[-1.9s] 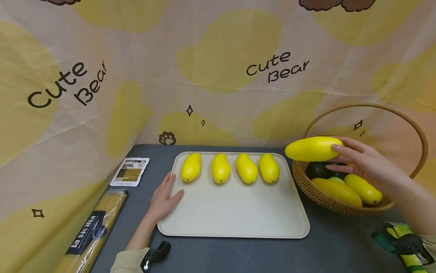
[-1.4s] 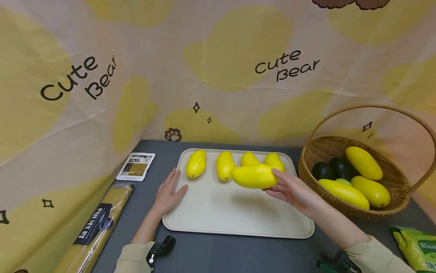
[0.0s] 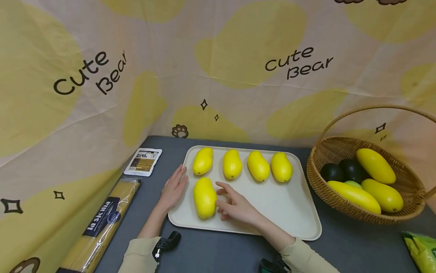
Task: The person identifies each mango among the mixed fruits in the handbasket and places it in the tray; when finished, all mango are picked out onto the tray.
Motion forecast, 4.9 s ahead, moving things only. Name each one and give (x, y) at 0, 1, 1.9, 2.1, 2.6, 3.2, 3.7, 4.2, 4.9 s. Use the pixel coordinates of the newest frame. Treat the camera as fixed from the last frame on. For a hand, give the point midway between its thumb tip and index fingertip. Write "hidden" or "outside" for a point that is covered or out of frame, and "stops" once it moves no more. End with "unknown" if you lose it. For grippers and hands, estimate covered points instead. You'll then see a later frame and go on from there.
large yellow mango: (354, 197) (354, 197) (354, 197) (354, 197) (354, 197) (354, 197) (354, 197) (353, 196) (351, 173)
right hand: (211, 193) (200, 196) (201, 196) (202, 196) (211, 198) (255, 192) (325, 175) (343, 192) (348, 167)

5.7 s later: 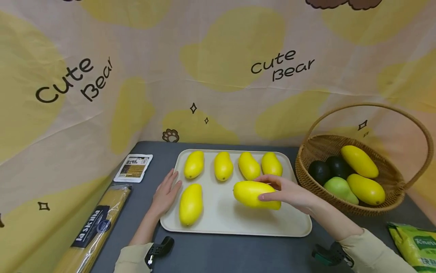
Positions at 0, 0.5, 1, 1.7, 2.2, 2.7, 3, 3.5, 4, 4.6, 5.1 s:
large yellow mango: (257, 195) (238, 204) (230, 206) stops
right hand: (255, 189) (237, 193) (229, 192) (224, 188) (224, 189) (224, 190) (225, 190) (239, 179) (285, 160) (345, 145) unknown

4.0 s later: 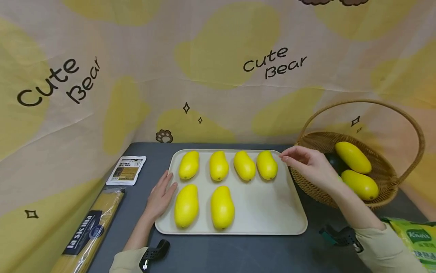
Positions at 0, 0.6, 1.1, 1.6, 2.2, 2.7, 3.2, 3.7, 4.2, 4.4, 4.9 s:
large yellow mango: (353, 157) (353, 159) (351, 156) (350, 153) (325, 149) (296, 163) (262, 196) (253, 202) (252, 207) (252, 208) (252, 210)
right hand: (280, 158) (339, 142) unknown

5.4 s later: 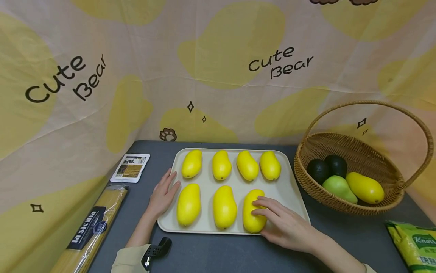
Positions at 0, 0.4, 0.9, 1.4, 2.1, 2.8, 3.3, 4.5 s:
large yellow mango: (364, 187) (364, 187) (364, 187) (364, 187) (366, 188) (365, 187) (366, 184) (301, 189)
right hand: (254, 225) (255, 224) (267, 216) (303, 184) (352, 173) (354, 183) (355, 177) (299, 184)

